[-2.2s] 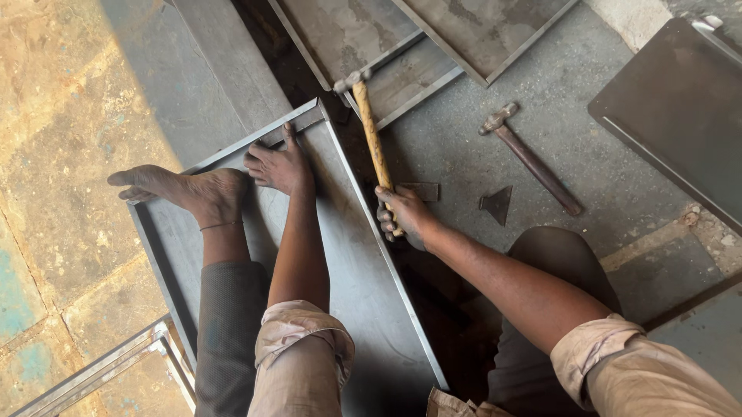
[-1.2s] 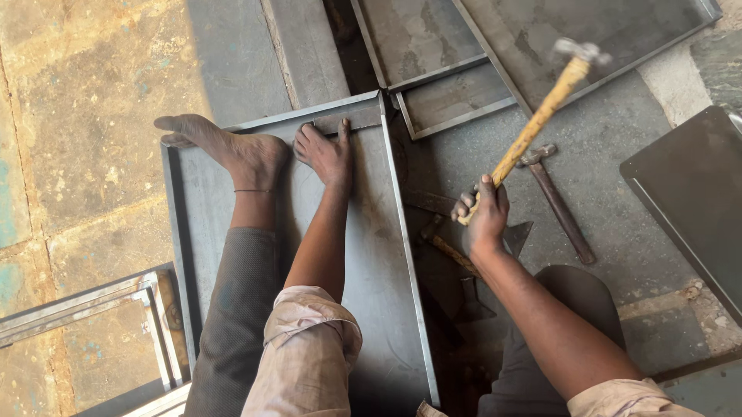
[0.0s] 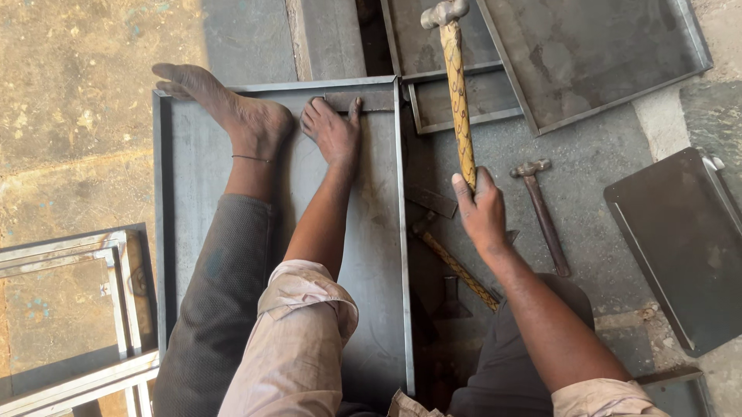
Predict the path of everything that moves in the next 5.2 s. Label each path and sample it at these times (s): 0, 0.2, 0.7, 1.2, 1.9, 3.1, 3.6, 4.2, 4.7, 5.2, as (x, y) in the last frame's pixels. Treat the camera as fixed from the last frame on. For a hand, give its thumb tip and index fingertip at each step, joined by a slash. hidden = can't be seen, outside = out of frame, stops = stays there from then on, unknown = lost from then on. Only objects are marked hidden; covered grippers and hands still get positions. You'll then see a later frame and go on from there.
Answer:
large sheet-metal tray: (284, 255) (284, 255) (284, 255) (284, 255) (284, 255) (284, 255) (284, 255) (284, 255) (306, 242) (316, 224)
smaller yellow-handled hammer: (459, 110) (444, 125) (439, 123) (445, 120) (446, 96) (464, 143) (451, 162) (444, 166) (451, 222) (451, 222)
dark flat metal bar: (362, 103) (362, 100) (364, 125) (371, 104) (366, 95) (372, 119) (378, 125) (377, 115) (379, 132) (396, 128)
left hand: (360, 108)/(326, 114) (362, 105)/(328, 111) (362, 109)/(329, 114) (364, 107)/(331, 110) (364, 108)/(333, 111) (367, 114)/(335, 119) (371, 116)/(337, 120) (371, 137)/(336, 112) (368, 154)/(355, 140) (384, 201)/(372, 186)
right hand: (454, 185)/(462, 193) (467, 180)/(485, 179) (465, 179)/(484, 176) (469, 175)/(486, 171) (463, 174)/(483, 171) (455, 198)/(468, 205) (433, 200)/(437, 213) (433, 212)/(436, 225) (416, 294)/(430, 271) (405, 323)/(424, 271)

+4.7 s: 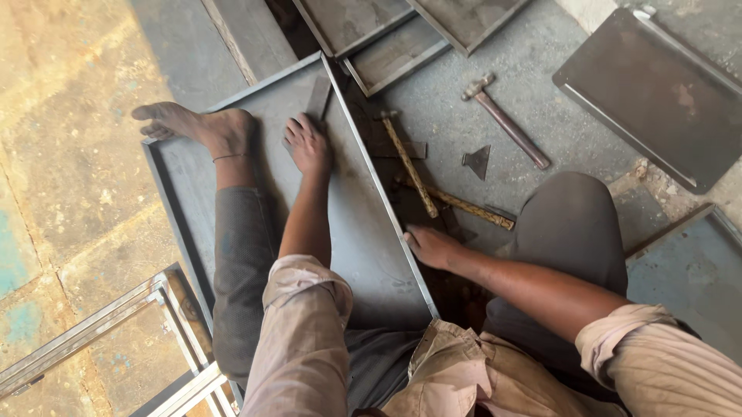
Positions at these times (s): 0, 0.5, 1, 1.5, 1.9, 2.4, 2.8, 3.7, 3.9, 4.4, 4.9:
large sheet-metal tray: (290, 220) (296, 206) (295, 204) (296, 218) (261, 203) (245, 211) stops
larger yellow-handled ball-peen hammer: (464, 205) (464, 205) (464, 205) (464, 205) (464, 205) (464, 205) (464, 205) (464, 205) (464, 205) (464, 205) (448, 187)
dark flat metal bar: (318, 98) (332, 90) (331, 94) (315, 128) (301, 215) (305, 244) (430, 207) hidden hidden (481, 165) (481, 165)
worn flat metal bar: (400, 149) (400, 149) (400, 149) (400, 149) (400, 149) (400, 149) (400, 149) (438, 152) (444, 166) (387, 232) (385, 227)
left hand: (320, 123)/(304, 115) (346, 161)/(331, 151) (347, 115)/(317, 113) (323, 150)/(309, 152) (329, 237)/(293, 233) (324, 241)/(285, 231) (357, 209)/(321, 190) (365, 200)/(329, 173) (362, 199)/(324, 171) (364, 193)/(335, 170) (372, 203)/(363, 182)
right hand: (399, 234)/(410, 211) (400, 263)/(403, 212) (404, 259)/(405, 204) (400, 255)/(395, 202) (370, 234)/(361, 190) (356, 211)/(356, 184) (403, 176)/(404, 163) (444, 174)/(453, 164) (441, 169)/(451, 171) (401, 253)/(404, 223) (447, 198)/(456, 191)

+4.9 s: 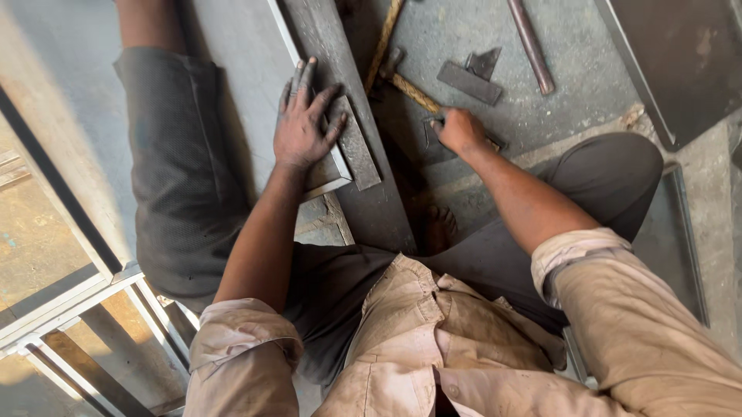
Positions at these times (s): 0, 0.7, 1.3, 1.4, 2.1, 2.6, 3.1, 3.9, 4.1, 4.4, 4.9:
larger yellow-handled ball-peen hammer: (431, 107) (434, 92) (408, 84) (404, 83) (461, 59) (691, 136) (580, 246) (410, 188) (391, 207) (355, 226) (324, 216)
triangular metal chisel: (485, 63) (473, 47) (367, 73) (269, 85) (414, 141) (383, 133) (342, 123) (301, 131) (302, 143) (293, 161) hidden
left hand: (343, 111)/(334, 81) (347, 117)/(345, 95) (349, 103)/(309, 56) (304, 87)/(287, 62) (413, 156)/(423, 140) (460, 174)/(465, 159) (351, 116)/(342, 96) (329, 128)/(319, 100) (333, 134)/(323, 112) (292, 111)/(320, 114) (291, 96)/(326, 118)
right hand: (425, 118)/(436, 112) (479, 52)/(475, 30) (397, 76)/(402, 59) (376, 77)/(385, 57) (467, 82)/(470, 86) (583, 124)/(590, 128) (542, 242)/(522, 209) (403, 231)/(414, 230) (392, 235)/(409, 228) (405, 240)/(416, 209) (364, 201)/(375, 171)

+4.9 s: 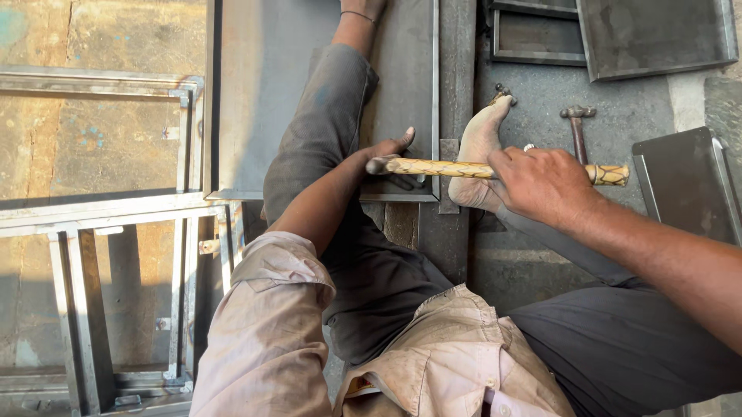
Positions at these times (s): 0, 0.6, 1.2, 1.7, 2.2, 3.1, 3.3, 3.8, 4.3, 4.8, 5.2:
large sheet-metal tray: (325, 75) (325, 75) (325, 75) (325, 75) (334, 170) (301, 141) stops
larger yellow-handled ball-peen hammer: (475, 170) (474, 175) (515, 185) (568, 116) (529, 232) (529, 153) (516, 90) outside outside outside (538, 53)
triangular metal chisel: hidden hidden hidden (391, 183) (396, 148) (406, 80) (421, 37) (446, 8) (446, 8) (440, 20) (402, 49)
left hand: (407, 127)/(416, 158) (404, 125)/(413, 155) (414, 120)/(417, 145) (421, 181)/(410, 173) (417, 230)/(414, 221) (423, 73)/(413, 74) (434, 33)/(425, 38) (439, 4)/(430, 8) (441, 8)/(429, 13) (440, 13)/(430, 16) (415, 37)/(411, 42)
right hand: (486, 186)/(505, 165) (499, 166)/(506, 150) (542, 164)/(551, 156) (540, 189)/(548, 181) (521, 232)/(527, 221) (497, 195)/(499, 198) (502, 164)/(509, 154) (505, 5)/outside outside (503, 10)/outside (493, 135)/(501, 124)

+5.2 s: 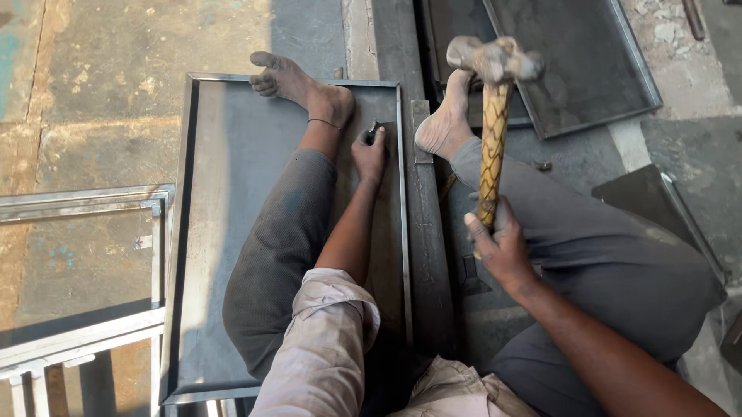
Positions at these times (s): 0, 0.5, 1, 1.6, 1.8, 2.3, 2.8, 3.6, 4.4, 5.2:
large sheet-metal tray: (290, 226) (290, 226) (290, 226) (323, 161) (318, 151) (318, 149) (324, 150) (337, 159) (346, 168) (345, 168)
larger yellow-handled ball-peen hammer: (493, 145) (500, 212) (382, 212) (352, 168) (376, 141) (370, 104) (372, 119) (346, 212) (356, 265) (370, 294)
triangular metal chisel: (372, 132) (514, 198) stops
left hand: (382, 128)/(379, 132) (446, 177)/(464, 190) (398, 225)/(388, 227) (375, 177)/(349, 166) (385, 157)/(364, 143) (383, 122)/(365, 112) (386, 123)/(370, 119) (373, 220)/(352, 208) (384, 283)/(364, 271) (385, 303)/(374, 295)
right hand: (467, 219)/(472, 207) (477, 238)/(487, 244) (409, 234)/(428, 211) (406, 232)/(419, 204) (405, 234)/(417, 205) (404, 236)/(414, 207) (405, 225)/(414, 195) (428, 219)/(434, 207) (444, 223)/(436, 228) (447, 220)/(434, 225)

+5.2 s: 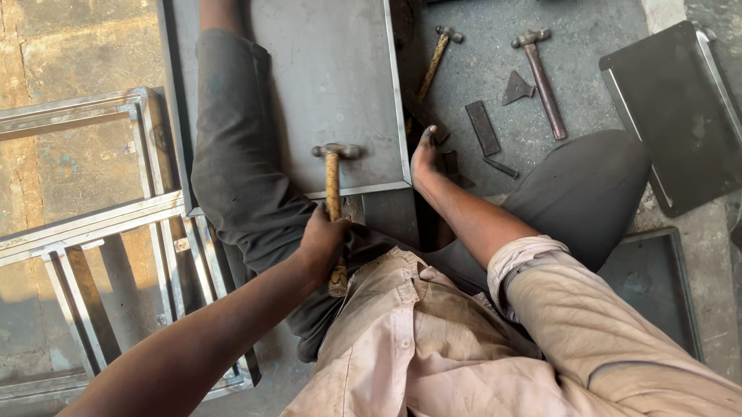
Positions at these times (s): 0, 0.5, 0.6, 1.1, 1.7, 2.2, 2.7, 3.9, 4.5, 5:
large sheet-metal tray: (288, 64) (290, 62) (308, 62) (268, 24) (268, 24) (268, 24) (268, 24) (255, 91) (240, 82) (267, 93)
larger yellow-handled ball-peen hammer: (334, 208) (346, 202) (345, 198) (441, 132) (470, 166) (472, 162) (455, 153) (546, 157) (476, 120) (477, 126)
left hand: (347, 218)/(340, 209) (367, 212)/(360, 206) (356, 210)/(351, 205) (376, 169)/(366, 158) (373, 188)/(364, 187) (372, 187)/(359, 183) (243, 148)/(241, 141) (388, 59)/(384, 52) outside outside
right hand: (437, 122)/(428, 128) (447, 126)/(429, 134) (447, 122)/(429, 126) (418, 118)/(430, 73) (440, 170)/(449, 154) (445, 176)/(449, 158) (437, 175)/(436, 163) (476, 153)/(478, 150) (460, 139)/(458, 140) (466, 109)/(466, 125)

